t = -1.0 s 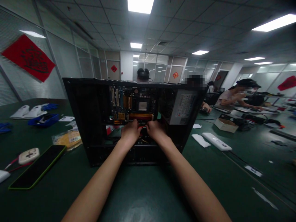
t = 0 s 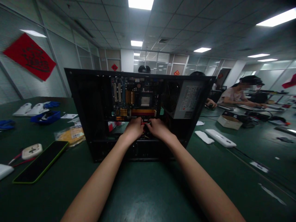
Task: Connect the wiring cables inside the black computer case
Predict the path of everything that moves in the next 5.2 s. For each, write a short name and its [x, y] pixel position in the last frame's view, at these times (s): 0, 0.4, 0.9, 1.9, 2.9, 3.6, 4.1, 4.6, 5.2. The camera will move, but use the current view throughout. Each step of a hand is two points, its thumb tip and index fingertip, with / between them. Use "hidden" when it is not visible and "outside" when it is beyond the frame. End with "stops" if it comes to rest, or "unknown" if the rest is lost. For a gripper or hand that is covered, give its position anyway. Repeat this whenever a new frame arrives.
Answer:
left hand: [142, 126]/[142, 125] [142, 127]/[140, 123] [142, 126]/[139, 118] [140, 127]/[140, 126] [141, 125]/[139, 124] [142, 126]/[142, 124] [143, 126]/[138, 125] stops

